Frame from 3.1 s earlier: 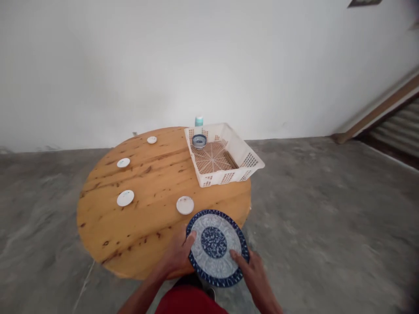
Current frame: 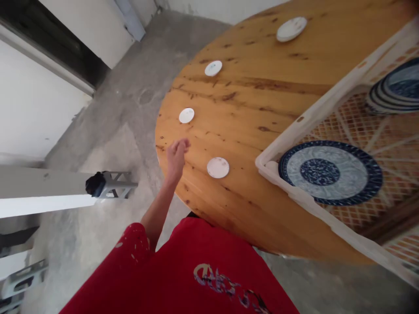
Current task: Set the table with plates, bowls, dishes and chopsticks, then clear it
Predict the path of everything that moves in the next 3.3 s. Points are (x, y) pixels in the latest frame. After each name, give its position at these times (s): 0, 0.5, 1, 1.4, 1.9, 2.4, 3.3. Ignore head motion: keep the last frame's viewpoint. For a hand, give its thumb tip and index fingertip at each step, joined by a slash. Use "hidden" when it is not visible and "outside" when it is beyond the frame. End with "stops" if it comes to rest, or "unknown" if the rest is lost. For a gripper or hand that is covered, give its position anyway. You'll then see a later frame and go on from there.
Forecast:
left hand: (186, 143)/(192, 143) (185, 182)/(187, 187) (127, 180)/(132, 181) (132, 157)/(138, 160) (135, 141)/(139, 144) (133, 116)/(135, 120) (177, 74)/(176, 79)

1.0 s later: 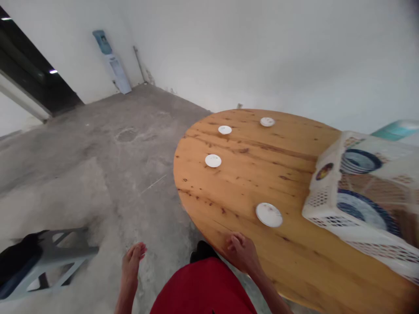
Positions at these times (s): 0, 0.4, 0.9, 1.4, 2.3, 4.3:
small white dish: (225, 129) (225, 129) (225, 129) (225, 129) (225, 129) (273, 117)
left hand: (144, 243)/(145, 244) (156, 203)/(158, 207) (145, 181)/(146, 184) (137, 152)/(136, 156) (196, 125)/(194, 128) (267, 118)/(266, 119)
right hand: (234, 235)/(229, 237) (204, 216)/(201, 220) (181, 174)/(179, 178) (169, 157)/(169, 160) (191, 136)/(191, 142) (219, 155)/(215, 161)

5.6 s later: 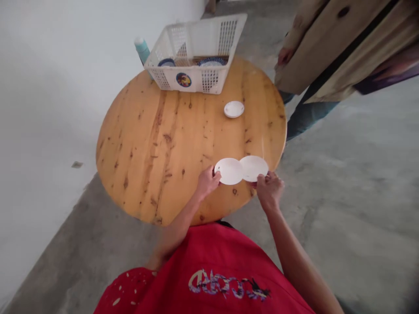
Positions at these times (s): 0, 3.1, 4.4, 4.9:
small white dish: (228, 171) (285, 131) (374, 87) (347, 64)
left hand: (219, 172)/(219, 176) (281, 141)/(275, 137) (357, 104)/(346, 104) (336, 76)/(329, 77)
right hand: (260, 176)/(258, 177) (285, 133)/(276, 136) (369, 92)/(346, 101) (341, 70)/(314, 84)

